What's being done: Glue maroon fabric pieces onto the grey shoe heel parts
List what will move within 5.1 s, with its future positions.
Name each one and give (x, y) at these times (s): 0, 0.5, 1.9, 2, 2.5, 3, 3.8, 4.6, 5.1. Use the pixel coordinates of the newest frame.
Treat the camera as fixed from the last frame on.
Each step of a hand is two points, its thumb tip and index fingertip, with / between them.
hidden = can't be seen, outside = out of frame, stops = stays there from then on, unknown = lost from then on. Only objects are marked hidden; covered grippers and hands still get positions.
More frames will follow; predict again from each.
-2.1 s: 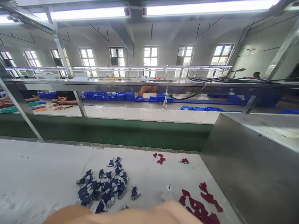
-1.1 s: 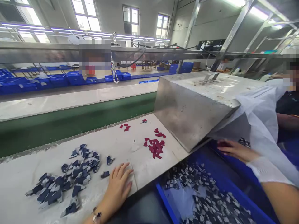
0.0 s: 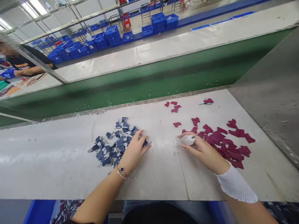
translucent glue bottle: (188, 140) (185, 139) outside outside (191, 171) (173, 151) (169, 151) (169, 148) (169, 152)
grey and navy heel part: (145, 143) (155, 139) (155, 184) (156, 191) (158, 165) (152, 152) stops
left hand: (149, 144)/(149, 138) (158, 141)/(155, 130) (166, 190)/(158, 176) (169, 194)/(159, 179) (167, 173)/(158, 156) (161, 164)/(154, 145) (162, 161)/(153, 147) stops
right hand: (181, 142)/(180, 137) (183, 144)/(181, 133) outside outside (178, 176)/(176, 154) (162, 157)/(168, 150) (160, 155)/(166, 153) (158, 150)/(167, 149) (158, 154)/(169, 155)

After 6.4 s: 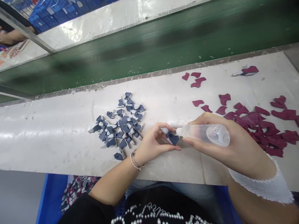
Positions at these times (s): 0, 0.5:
translucent glue bottle: (206, 134) (223, 135)
grey and navy heel part: (172, 138) (167, 133)
left hand: (181, 155)/(172, 131) (177, 145)/(166, 126)
right hand: (183, 135)/(195, 136) (196, 137)/(205, 133)

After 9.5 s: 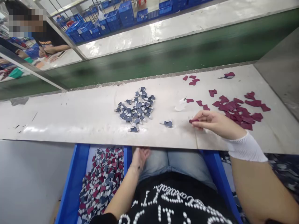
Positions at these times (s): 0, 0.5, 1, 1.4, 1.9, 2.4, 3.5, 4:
grey and navy heel part: (167, 124) (168, 121) (174, 117) (176, 113) (177, 113) (177, 115) (175, 115) (175, 118)
maroon fabric piece: (193, 121) (181, 120) (175, 118) (177, 117) (178, 116) (177, 119) (175, 121) (174, 122)
right hand: (190, 122)/(193, 122) (181, 119)/(183, 123) (177, 118)/(180, 120) (178, 115)/(182, 118) (179, 115)/(184, 117) (179, 116)/(183, 119) (175, 114)/(175, 122) (178, 121)/(174, 120)

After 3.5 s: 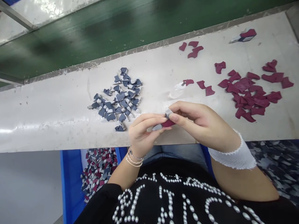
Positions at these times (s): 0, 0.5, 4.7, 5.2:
grey and navy heel part: (168, 118) (168, 120) (157, 59) (157, 59)
maroon fabric piece: (168, 123) (167, 124) (158, 57) (158, 57)
right hand: (167, 116)/(168, 123) (173, 123)/(167, 120) (186, 68)/(181, 76) (177, 95)/(170, 85)

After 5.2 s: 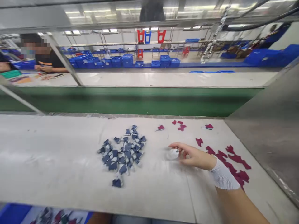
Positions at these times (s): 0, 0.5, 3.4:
translucent glue bottle: (172, 154) (175, 143) hidden
right hand: (173, 158)/(168, 147) (176, 150)/(175, 143) unknown

